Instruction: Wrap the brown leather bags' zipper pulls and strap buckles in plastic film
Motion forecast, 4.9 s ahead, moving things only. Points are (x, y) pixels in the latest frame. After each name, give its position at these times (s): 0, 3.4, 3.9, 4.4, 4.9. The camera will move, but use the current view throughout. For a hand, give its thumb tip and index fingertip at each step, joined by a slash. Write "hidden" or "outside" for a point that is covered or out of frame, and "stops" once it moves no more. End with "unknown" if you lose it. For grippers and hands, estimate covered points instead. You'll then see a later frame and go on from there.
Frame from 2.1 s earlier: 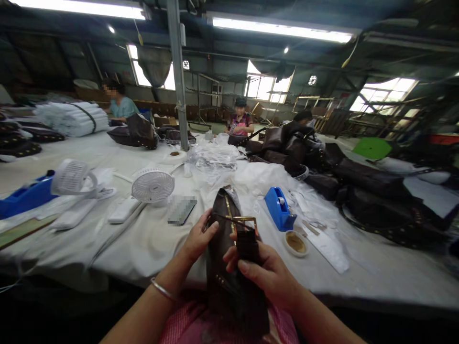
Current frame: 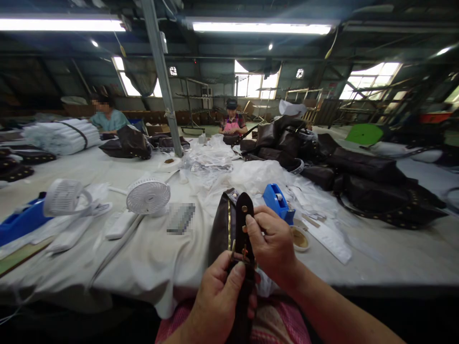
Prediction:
brown leather bag with gold zipper: (227, 244) (235, 243) (229, 260) (232, 258) (236, 244)
long clear plastic strap sleeve: hidden (208, 232) (201, 252) (208, 241) (207, 228)
left hand: (246, 262)/(251, 273) (203, 275)/(207, 275) unknown
right hand: (250, 215)/(251, 237) (200, 235)/(192, 232) (221, 181)/(218, 188) (229, 188)/(222, 193) (237, 188)/(237, 178)

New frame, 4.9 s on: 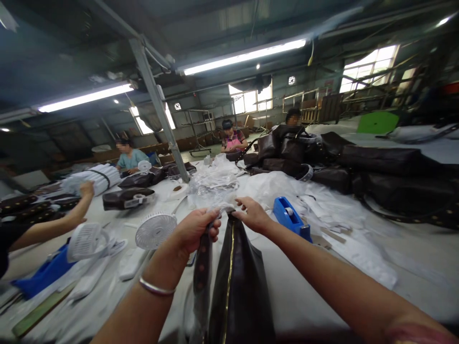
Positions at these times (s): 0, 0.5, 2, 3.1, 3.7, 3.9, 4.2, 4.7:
long clear plastic strap sleeve: (203, 268) (208, 250) (210, 247) (203, 252) (202, 261) (197, 271) (215, 266) (218, 265)
left hand: (223, 210)/(218, 218) (223, 187)/(220, 193) (218, 187)/(222, 190) (213, 191)/(213, 196) (215, 200)/(211, 205) (221, 233)/(216, 238) (222, 270)/(215, 282) (223, 270)/(218, 281)
right hand: (234, 214)/(233, 202) (225, 203)/(226, 206) (232, 211)/(232, 214) (236, 213)/(234, 215) (226, 213)/(230, 216) (234, 215)/(231, 218) (234, 221)/(227, 221) (225, 217)/(228, 220)

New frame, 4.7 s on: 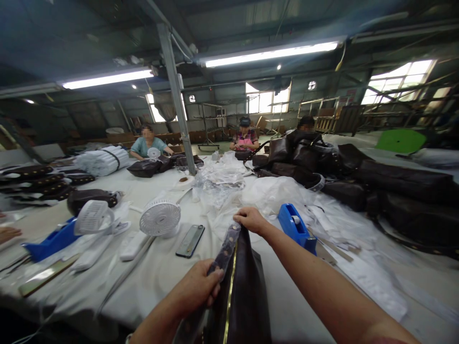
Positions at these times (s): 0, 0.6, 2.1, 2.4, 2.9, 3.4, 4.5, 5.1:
brown leather bag with gold zipper: (238, 291) (231, 290) (237, 286) (236, 287) (232, 282) (232, 283) (241, 311) (227, 301)
long clear plastic strap sleeve: (221, 263) (215, 259) (224, 256) (215, 255) (201, 261) (202, 248) (200, 242) (196, 238)
left hand: (227, 269)/(220, 279) (214, 274)/(212, 285) unknown
right hand: (231, 216)/(235, 219) (238, 219)/(233, 218) (234, 216)/(238, 217) (235, 216)/(237, 215) (226, 213)/(225, 214) (224, 219)/(226, 223) (245, 189)/(244, 183) outside

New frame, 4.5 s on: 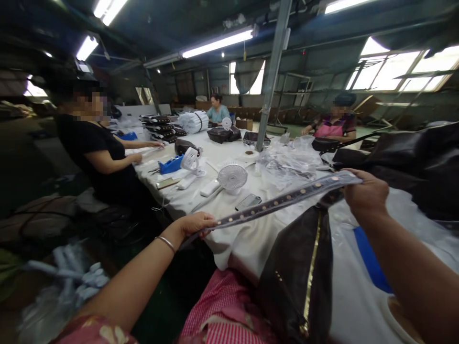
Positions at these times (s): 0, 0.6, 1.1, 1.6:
brown leather bag with gold zipper: (305, 272) (301, 257) (317, 248) (327, 249)
left hand: (220, 222)/(214, 229) (264, 227)/(264, 215) (279, 266)/(303, 326) (328, 293)/(314, 292)
right hand: (346, 174)/(343, 169) outside/(260, 325) (275, 316)/(271, 290) (311, 316)/(324, 311)

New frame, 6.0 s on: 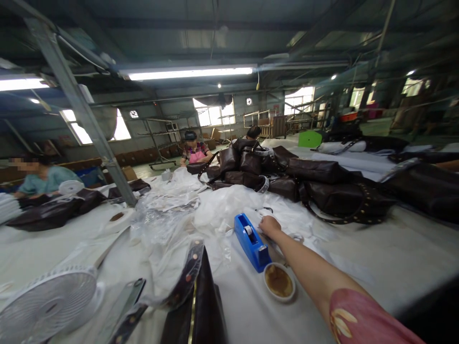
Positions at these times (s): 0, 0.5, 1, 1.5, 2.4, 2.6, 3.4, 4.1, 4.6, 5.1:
small piece of translucent plastic film: hidden hidden (203, 324) outside outside outside outside outside hidden outside
right hand: (259, 224)/(262, 221) (261, 222)/(263, 220) (207, 338)/(213, 336) outside outside outside unknown

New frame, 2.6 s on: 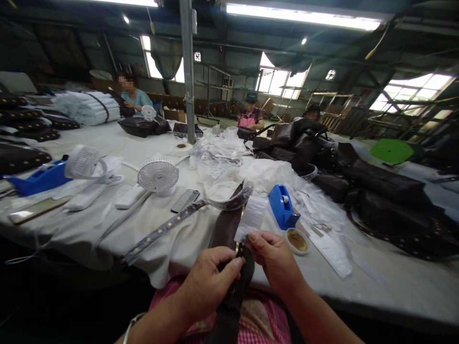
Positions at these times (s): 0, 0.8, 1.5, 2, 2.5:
small piece of translucent plastic film: (251, 221) (233, 259) (224, 274) (217, 279) (219, 276)
left hand: (244, 259)/(239, 280) (234, 268)/(234, 271) (217, 293)/(225, 282) (226, 271)/(209, 283) (229, 284)/(217, 296)
right hand: (249, 234)/(248, 249) (230, 294)/(225, 298) (219, 289)/(217, 292) (225, 293)/(217, 284) (228, 281)/(227, 296)

